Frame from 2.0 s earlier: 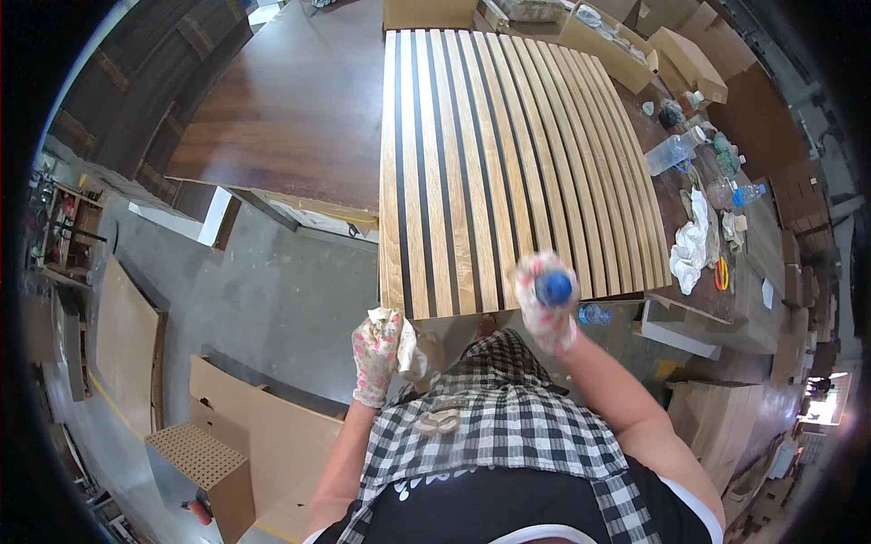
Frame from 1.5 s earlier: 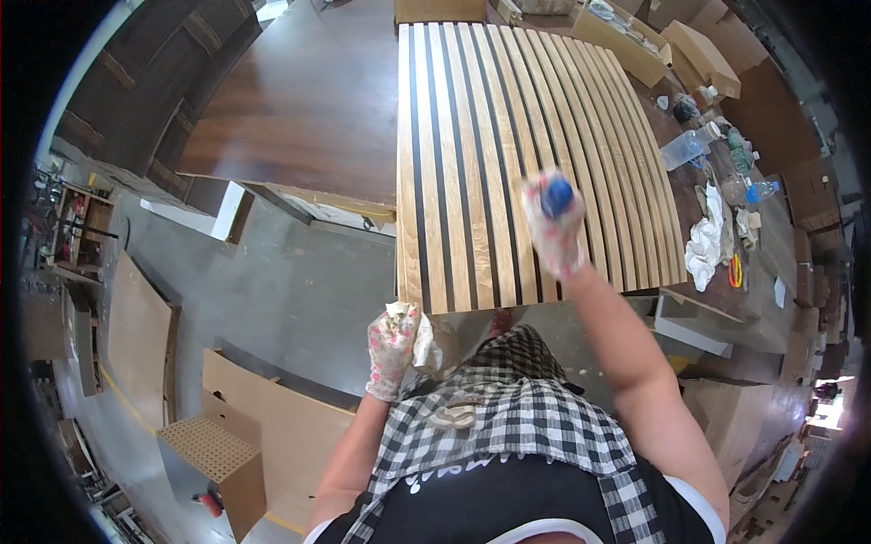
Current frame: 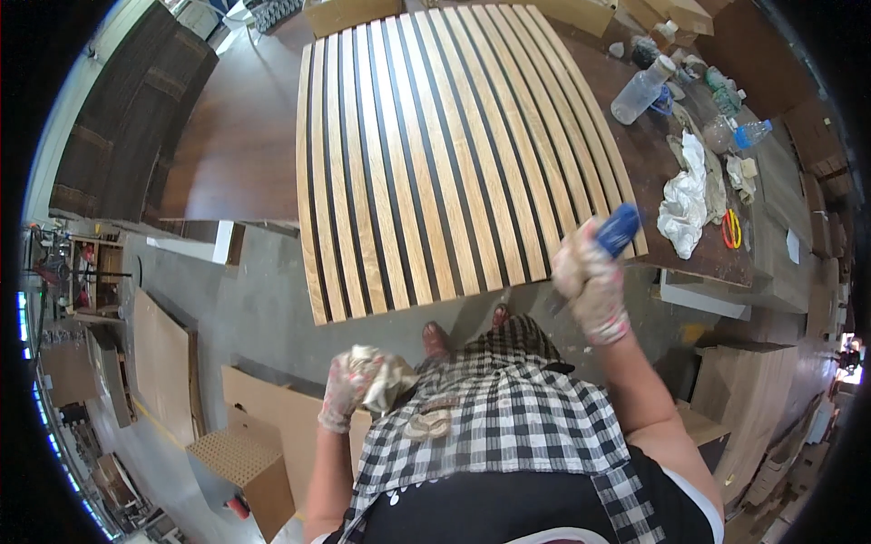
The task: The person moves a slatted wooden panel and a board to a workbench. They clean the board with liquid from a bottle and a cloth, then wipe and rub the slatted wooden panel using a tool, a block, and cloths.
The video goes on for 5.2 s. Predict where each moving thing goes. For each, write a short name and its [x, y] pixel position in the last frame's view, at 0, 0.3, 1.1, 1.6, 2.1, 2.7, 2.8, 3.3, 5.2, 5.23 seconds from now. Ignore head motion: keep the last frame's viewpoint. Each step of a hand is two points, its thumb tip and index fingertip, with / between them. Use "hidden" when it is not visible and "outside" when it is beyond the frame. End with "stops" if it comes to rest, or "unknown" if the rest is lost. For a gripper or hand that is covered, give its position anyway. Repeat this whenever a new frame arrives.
blue-handled scraper: [602, 248] [619, 211] [569, 238] [521, 261] [552, 245] [482, 230] [475, 227] [488, 244] [668, 192] [666, 190]
beige wiping cloth: [381, 375] [560, 323] [561, 349] [543, 348] [553, 343] [534, 343] [537, 344] [535, 363] [574, 214] [579, 207]
left hand: [384, 359]/[390, 349] [601, 397]/[606, 388] [601, 397]/[623, 395] [601, 397]/[622, 396] [623, 389]/[641, 388] [621, 383]/[608, 388] [615, 394]/[618, 396] [598, 429]/[596, 429] [586, 213]/[577, 210] [593, 207]/[583, 202]
right hand: [591, 240]/[577, 236] [587, 201]/[595, 205] [538, 220]/[541, 230] [492, 262]/[497, 257] [523, 236]/[529, 237] [455, 229]/[470, 228] [448, 226]/[462, 225] [471, 231]/[491, 238] [658, 208]/[670, 184] [657, 207]/[669, 181]

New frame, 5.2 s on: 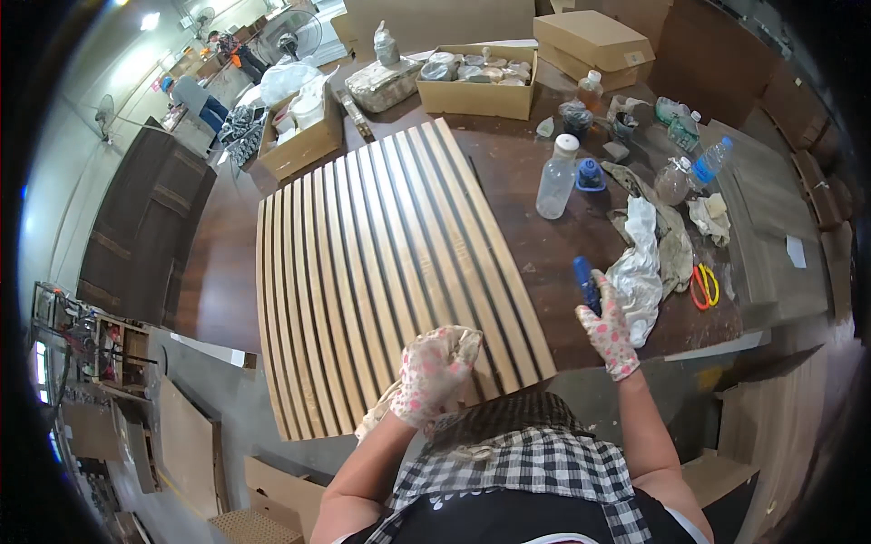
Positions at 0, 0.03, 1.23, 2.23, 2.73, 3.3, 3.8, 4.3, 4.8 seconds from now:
blue-handled scraper: [588, 288] [587, 285] [556, 282] stops
beige wiping cloth: [460, 348] [468, 339] [459, 326] [431, 284] [444, 292] [436, 287] [441, 276] [496, 290] [447, 152]
pale sanding block: [714, 205] [714, 205] [714, 205] [526, 242] [463, 126] [495, 192] [598, 378] [552, 306] [547, 318]
left hand: [469, 346]/[467, 342] [480, 337]/[476, 331] [476, 316]/[471, 309] [443, 275]/[439, 268] [452, 284]/[448, 279] [448, 277]/[442, 275] [457, 265]/[449, 266] [501, 278]/[518, 249] [446, 153]/[457, 139]
right hand: [583, 306]/[597, 274] [584, 304]/[597, 270] [694, 232]/[693, 226] [530, 255]/[523, 224] [457, 124]/[464, 110] [498, 200]/[494, 174] [596, 392]/[591, 360] [558, 318]/[570, 292] [553, 337]/[563, 317]

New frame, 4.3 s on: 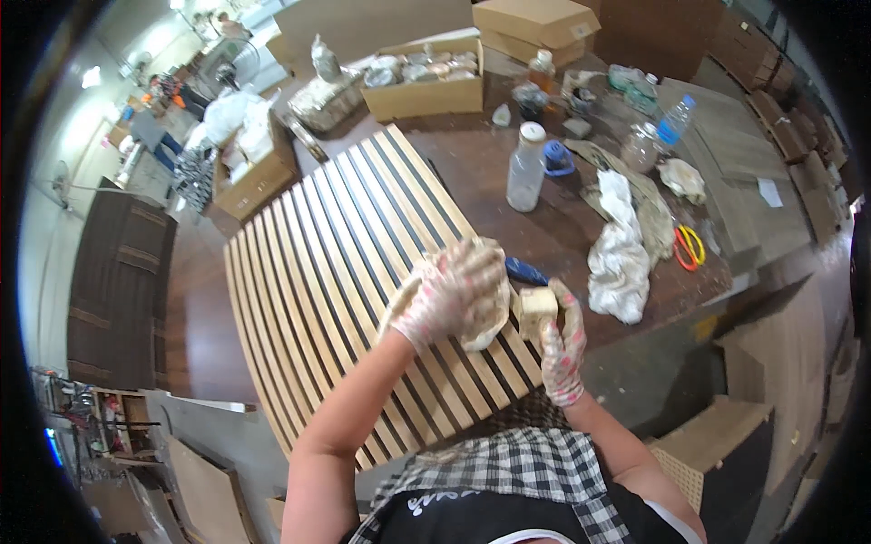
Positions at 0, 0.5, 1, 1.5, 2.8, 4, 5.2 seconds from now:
beige wiping cloth: [476, 302] [399, 164] [491, 273] [489, 386] [363, 495] [369, 481] [354, 475]
pale sanding block: [536, 309] [532, 330] [544, 314] [550, 266] [299, 473] [224, 237] [309, 462]
left hand: [479, 290]/[491, 256] [399, 165]/[407, 149] [496, 295]/[494, 245] [559, 395]/[573, 363] [361, 508]/[350, 490] [367, 491]/[361, 479] [359, 482]/[345, 469]
right hand: [546, 321]/[552, 289] [543, 338]/[549, 312] [556, 331]/[563, 294] [562, 280]/[575, 229] [306, 478]/[286, 460] [227, 238]/[225, 223] [319, 477]/[303, 458]

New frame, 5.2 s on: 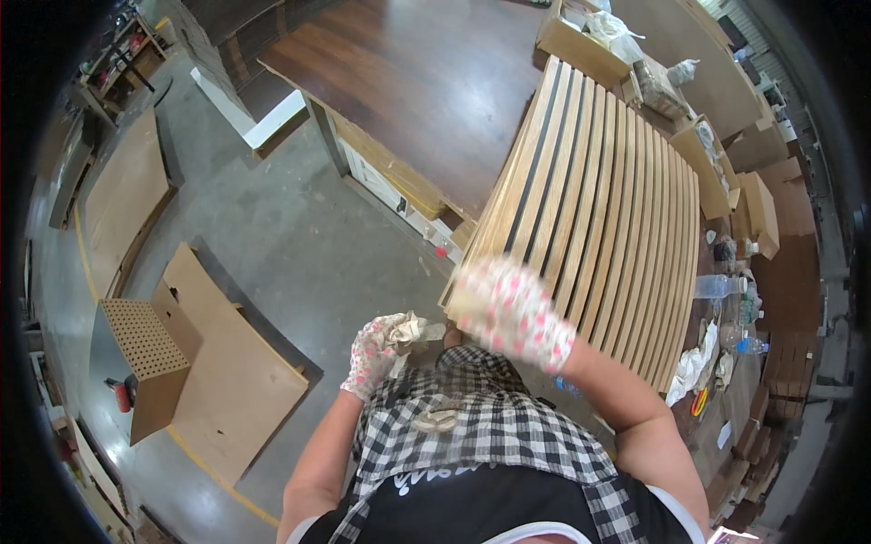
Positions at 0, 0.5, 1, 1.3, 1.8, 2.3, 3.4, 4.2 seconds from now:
beige wiping cloth: [406, 332] [393, 326] [398, 273] [507, 165] [537, 64] [503, 170] [390, 349] [499, 377]
pale sanding block: [470, 302] [495, 189] [561, 37] [594, 126] [577, 152] [571, 145] [461, 337] [638, 390]
left hand: [405, 343]/[403, 317] [393, 334]/[376, 314] [387, 270]/[366, 251] [507, 164]/[496, 135] [532, 54]/[524, 47] [494, 169]/[493, 132] [380, 338]/[377, 311] [498, 379]/[504, 361]
right hand: [461, 327]/[457, 289] [491, 202]/[483, 172] [556, 40]/[561, 31] [599, 124]/[599, 111] [576, 153]/[585, 133] [576, 143]/[586, 126] [452, 356]/[468, 316] [627, 395]/[652, 381]

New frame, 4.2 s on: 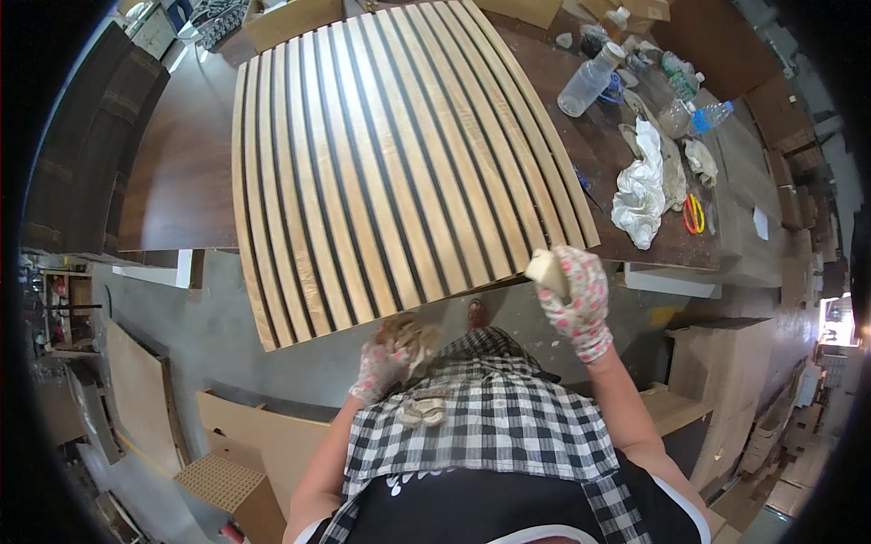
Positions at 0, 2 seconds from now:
beige wiping cloth: [408, 343] [258, 366]
pale sanding block: [546, 271] [555, 164]
left hand: [407, 346]/[405, 325] [245, 371]/[237, 361]
right hand: [538, 285]/[556, 249] [571, 157]/[558, 144]

